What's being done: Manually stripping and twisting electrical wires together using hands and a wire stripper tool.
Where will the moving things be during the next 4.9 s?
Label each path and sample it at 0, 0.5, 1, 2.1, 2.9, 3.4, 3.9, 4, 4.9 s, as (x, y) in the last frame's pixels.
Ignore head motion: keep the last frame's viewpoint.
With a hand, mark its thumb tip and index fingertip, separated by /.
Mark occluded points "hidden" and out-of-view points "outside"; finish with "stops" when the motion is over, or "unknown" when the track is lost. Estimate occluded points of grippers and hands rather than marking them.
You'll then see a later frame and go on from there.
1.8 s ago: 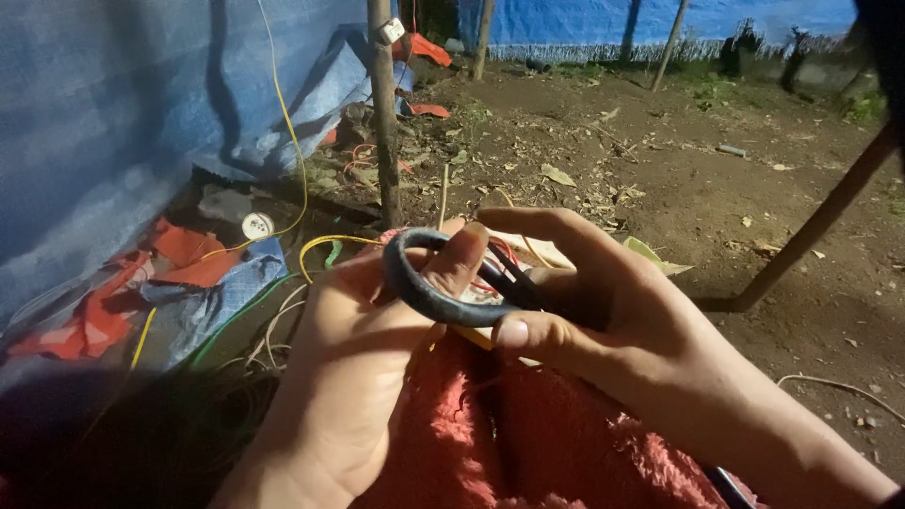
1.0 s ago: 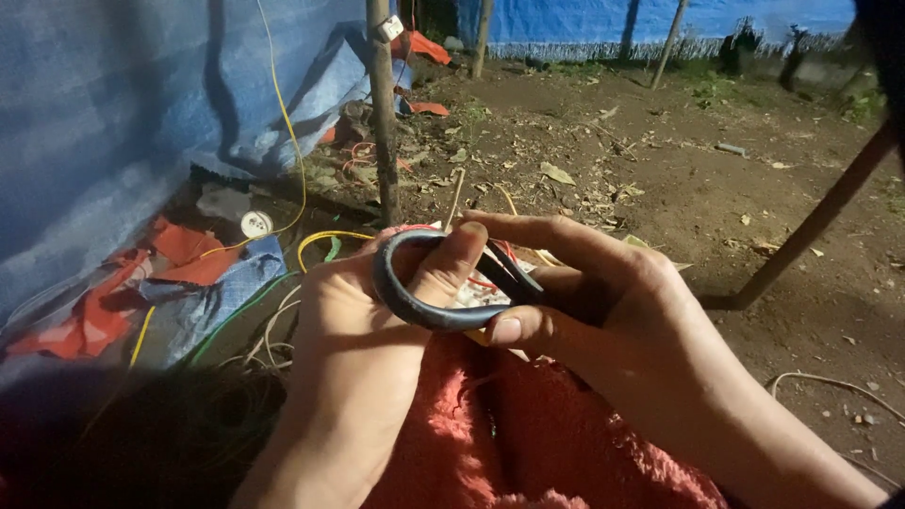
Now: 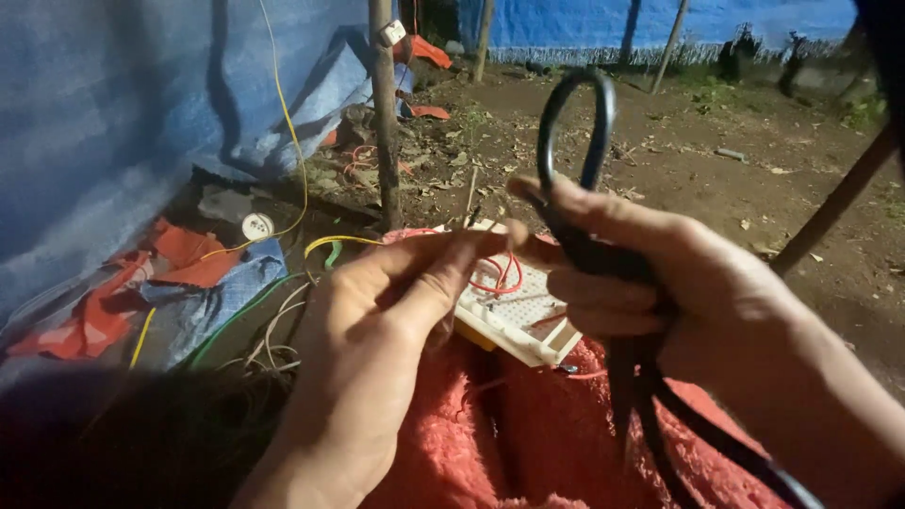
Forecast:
black loop-handled scissors: (601, 259) (585, 275) (574, 251) (584, 260) (581, 255) (588, 245) (583, 242) (580, 247) (576, 255)
thin yellow wire: (471, 230) (474, 227) (480, 203) (523, 239) (534, 246) (509, 235) (507, 213) stops
left hand: (464, 260)/(500, 259) (473, 250)/(478, 265) (488, 234)/(477, 171) (524, 251)/(486, 214) (494, 207)/(496, 224) (522, 216)/(456, 213) (489, 226)/(468, 217) (497, 227)/(471, 187) (507, 221)/(480, 56)
right hand: (576, 190)/(537, 237) (551, 231)/(540, 235) (541, 205)/(523, 208) (548, 215)/(543, 227) (545, 210)/(549, 223) (558, 199)/(538, 210) (562, 195)/(547, 207) (559, 195)/(555, 208) (554, 200)/(559, 214)

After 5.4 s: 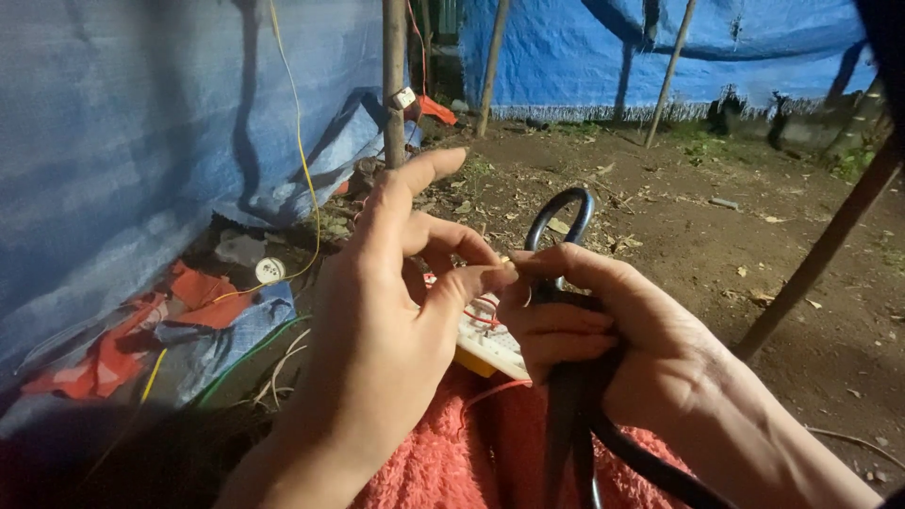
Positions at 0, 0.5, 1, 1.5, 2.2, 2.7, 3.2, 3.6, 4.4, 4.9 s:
black loop-handled scissors: (566, 298) (568, 297) (568, 292) (568, 294) (565, 297) (573, 297) (570, 291) (587, 291) (562, 299) (543, 324)
thin yellow wire: (506, 263) (507, 260) (507, 257) (503, 254) (505, 282) (475, 273) (497, 252) (471, 242) (488, 261) (476, 264)
left hand: (484, 273)/(462, 155) (476, 257)/(508, 241) (488, 264)/(461, 199) (462, 256)/(420, 197) (496, 255)/(446, 314) (457, 303)/(501, 333) (488, 261)/(510, 331) (465, 263)/(524, 291) (442, 321)/(488, 315) (459, 300)/(501, 277)
right hand: (551, 254)/(540, 265) (537, 258)/(538, 269) (543, 252)/(533, 257) (544, 247)/(546, 256) (529, 256)/(543, 273) (519, 258)/(516, 261) (538, 248)/(539, 267) (545, 247)/(496, 254) (551, 325)/(517, 353) (533, 349)/(483, 259)

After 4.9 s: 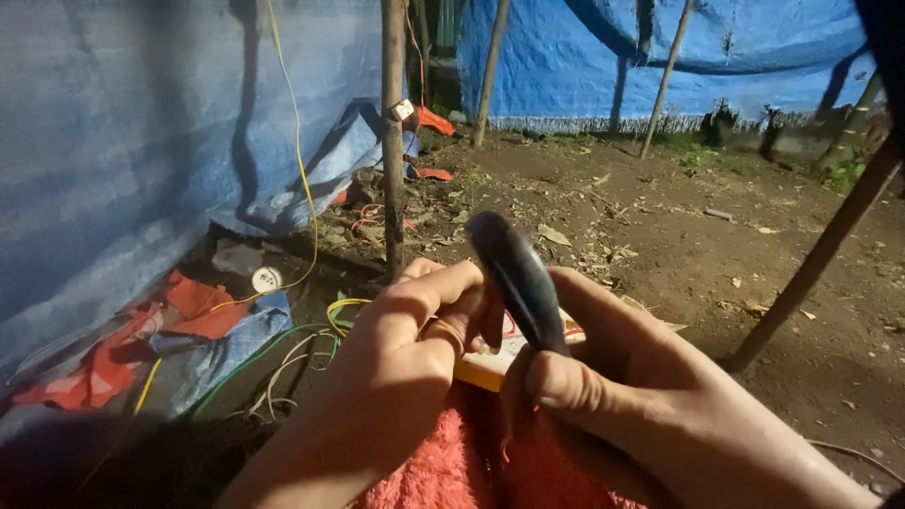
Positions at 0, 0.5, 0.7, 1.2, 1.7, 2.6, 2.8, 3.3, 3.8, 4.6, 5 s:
black loop-handled scissors: (546, 336) (532, 345) (524, 332) (528, 294) (547, 313) (615, 288) (573, 316) (531, 307) (525, 315) stops
thin yellow wire: (478, 276) (472, 285) (451, 292) (458, 259) (491, 253) (459, 229) (468, 238) (483, 251) stops
left hand: (461, 312)/(502, 288) (464, 305)/(496, 328) (449, 326)/(495, 329) (486, 266)/(482, 272) (515, 266)/(506, 312) (438, 241)/(495, 256) (457, 258)/(484, 245) (452, 296)/(465, 282) (477, 280)/(465, 322) (488, 273)/(485, 300) (491, 270)/(485, 318)
right hand: (537, 361)/(485, 271) (524, 367)/(484, 292) (508, 361)/(476, 288) (515, 309)/(489, 271) (506, 326)/(486, 270) (591, 222)/(582, 275) (535, 261)/(510, 257) (480, 324)/(487, 231) (471, 344)/(481, 241) (471, 349)/(487, 247) (473, 352)/(486, 250)

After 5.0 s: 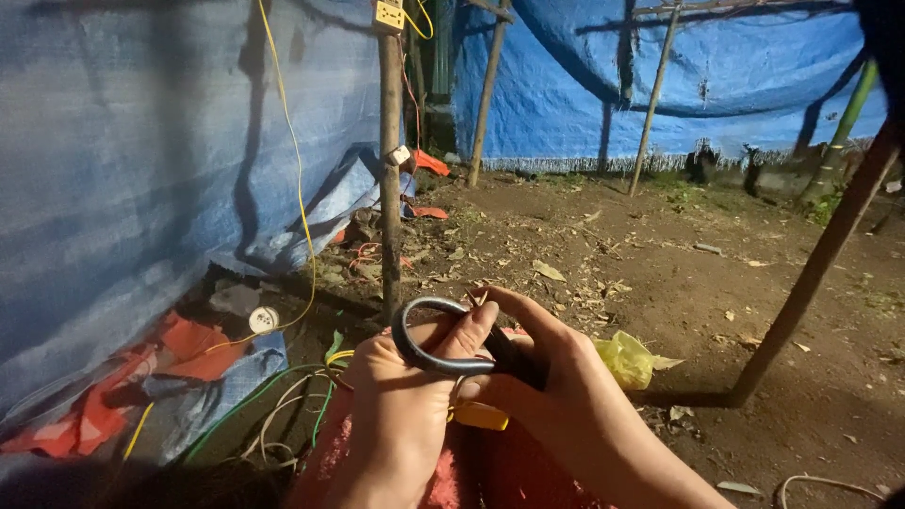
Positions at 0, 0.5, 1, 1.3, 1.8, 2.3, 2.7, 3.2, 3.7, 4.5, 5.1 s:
left hand: (484, 317)/(480, 364) (485, 320)/(476, 363) (489, 317)/(482, 356) (489, 323)/(483, 360) (489, 316)/(483, 353) (483, 321)/(478, 363) (478, 318)/(474, 359) (484, 313)/(484, 356) (496, 311)/(498, 352) (499, 314)/(498, 358) (472, 312)/(479, 344)
right hand: (469, 398)/(480, 296) (472, 401)/(477, 295) (470, 399)/(470, 301) (470, 399)/(473, 299) (474, 394)/(479, 296) (472, 400)/(468, 292) (469, 397)/(467, 298) (471, 389)/(484, 280) (464, 399)/(468, 296) (467, 395)/(452, 341) (470, 389)/(496, 277)

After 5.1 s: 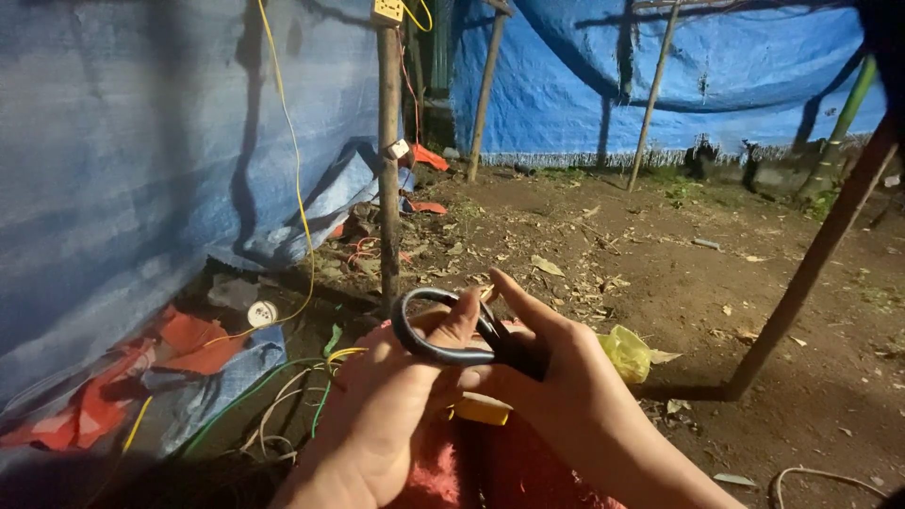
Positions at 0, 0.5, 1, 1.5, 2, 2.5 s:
right hand: (469, 382)/(495, 270) (476, 381)/(497, 258) (470, 387)/(479, 265) (470, 387)/(470, 285) (470, 381)/(483, 273) (468, 388)/(472, 280)

